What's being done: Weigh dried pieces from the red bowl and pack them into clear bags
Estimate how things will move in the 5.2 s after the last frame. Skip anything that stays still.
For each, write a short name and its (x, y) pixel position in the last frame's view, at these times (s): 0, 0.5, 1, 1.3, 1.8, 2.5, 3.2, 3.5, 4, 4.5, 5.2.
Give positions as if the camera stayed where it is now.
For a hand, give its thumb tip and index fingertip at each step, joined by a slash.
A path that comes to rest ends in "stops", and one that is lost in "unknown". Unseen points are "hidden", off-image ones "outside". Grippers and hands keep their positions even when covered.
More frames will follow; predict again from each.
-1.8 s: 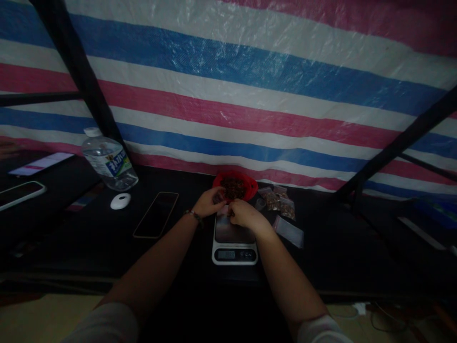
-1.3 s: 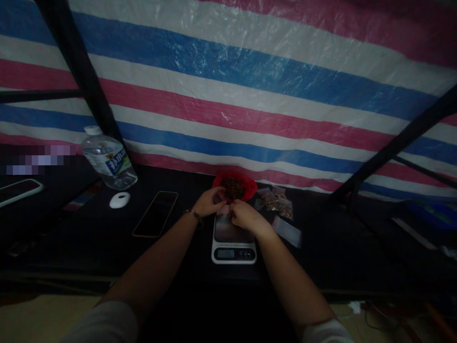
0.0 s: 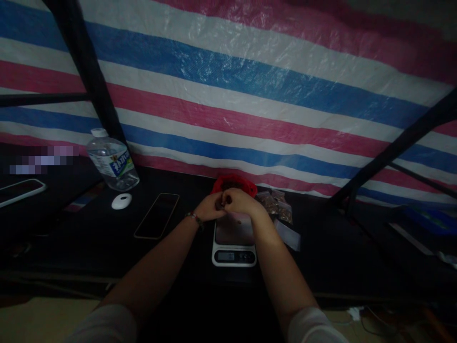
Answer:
clear zip bag: (221, 206) (225, 206) (228, 208) (228, 206) (233, 206) (237, 206) (236, 208) (237, 208) (235, 212) (235, 215) (236, 209)
left hand: (225, 212)/(228, 201) (227, 208)/(228, 194) (230, 210)/(232, 196) (235, 213)/(232, 189) (236, 213)/(235, 203) (237, 210)/(235, 206) (231, 199)/(229, 199) (232, 199)/(230, 200) (234, 202)/(233, 204) (234, 203)/(233, 204) (230, 199)/(229, 202)
right hand: (228, 207)/(224, 204) (235, 209)/(231, 208) (230, 202)/(226, 202) (230, 204)/(229, 206) (239, 203)/(238, 198) (245, 199)/(244, 197) (243, 200)/(242, 201) (244, 199)/(243, 200) (239, 202)/(237, 204) (238, 203)/(237, 205) (241, 202)/(237, 200)

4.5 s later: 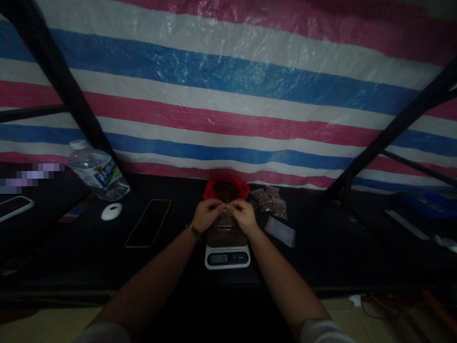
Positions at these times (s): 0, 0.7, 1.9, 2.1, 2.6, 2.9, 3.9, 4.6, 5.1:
clear zip bag: (226, 217) (227, 211) (254, 199) (256, 198) (259, 198) hidden hidden hidden hidden
left hand: (224, 205)/(224, 206) (220, 201)/(219, 204) (232, 195)/(234, 194) (235, 201)/(234, 198) (232, 198)/(233, 197) (230, 202)/(230, 197) (227, 203)/(224, 201) (229, 193)/(229, 191) (228, 183)/(230, 179)
right hand: (228, 205)/(227, 207) (230, 204)/(227, 202) (250, 207)/(249, 197) (249, 203)/(250, 195) (256, 198)/(259, 191) (246, 199)/(249, 188) (231, 197)/(229, 198) unknown

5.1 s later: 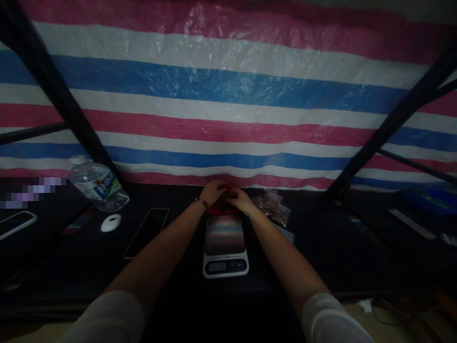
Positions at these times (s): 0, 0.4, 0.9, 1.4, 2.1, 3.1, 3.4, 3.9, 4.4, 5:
clump of brown dried pieces: hidden hidden hidden hidden (229, 197) (235, 201) (237, 204) (238, 210) stops
left hand: (225, 189)/(227, 185) (226, 204)/(225, 202) (224, 201)/(224, 200) (224, 197)/(227, 196) (224, 195)/(233, 189) (223, 205)/(221, 204) (228, 209)/(225, 208) (227, 210)/(226, 208) (230, 202)/(230, 200) (236, 214)/(241, 213)
right hand: (228, 201)/(226, 194) (235, 198)/(232, 196) (228, 202)/(225, 201) (225, 204)/(223, 197) (225, 203)/(224, 194) (235, 205)/(235, 193) (235, 209)/(234, 199) (235, 218)/(234, 206) stops

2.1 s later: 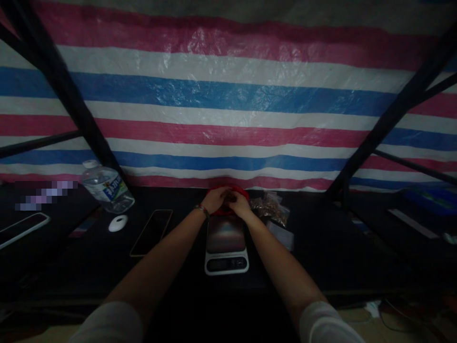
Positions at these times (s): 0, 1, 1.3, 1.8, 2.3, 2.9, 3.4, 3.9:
clump of brown dried pieces: (230, 198) (235, 202) (237, 204) (238, 210) (237, 210) (238, 211) (235, 212) (234, 216)
left hand: (225, 195)/(233, 190) (224, 206)/(222, 205) (229, 210)/(225, 209) (228, 210)/(227, 209) (230, 203)/(231, 201) (236, 213)/(241, 213) (232, 206)/(238, 202) (223, 198)/(229, 198)
right hand: (226, 203)/(225, 195) (235, 206)/(235, 194) (235, 210)/(234, 199) (236, 218)/(234, 207) (235, 217)/(234, 206) (232, 217)/(233, 207) (232, 217)/(231, 205) (231, 223)/(229, 211)

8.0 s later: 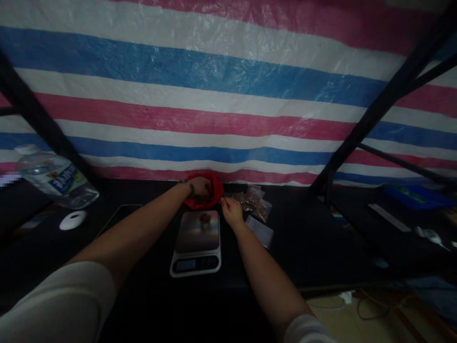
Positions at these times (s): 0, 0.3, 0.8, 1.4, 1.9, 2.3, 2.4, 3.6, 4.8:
clump of brown dried pieces: hidden (197, 200) (194, 222) (192, 225) stops

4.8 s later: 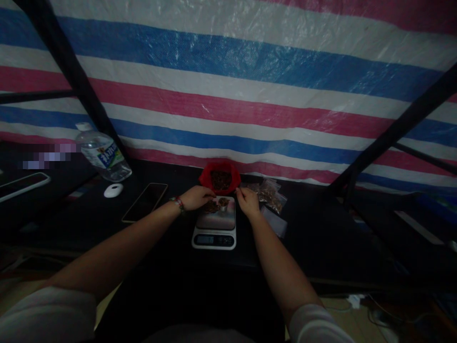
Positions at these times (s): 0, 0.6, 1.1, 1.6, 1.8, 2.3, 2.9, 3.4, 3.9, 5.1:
clear zip bag: hidden (264, 209) (264, 221) (216, 197) (210, 193) (209, 172) (205, 191) stops
left hand: (214, 199)/(216, 201) (203, 180)/(206, 179) (202, 185)/(205, 184) (211, 198)/(216, 189) (207, 189)/(211, 187) (201, 180)/(203, 180) (205, 185)/(206, 190) (208, 189)/(209, 192) (204, 188)/(204, 192) (207, 194)/(208, 174)
right hand: (237, 190)/(235, 195) (257, 209)/(256, 201) (263, 231)/(258, 224) (231, 197)/(227, 196) (215, 186)/(212, 181) (205, 184)/(202, 178) (208, 189)/(202, 183) (211, 186)/(208, 188) (209, 188)/(206, 188) (203, 189)/(202, 188)

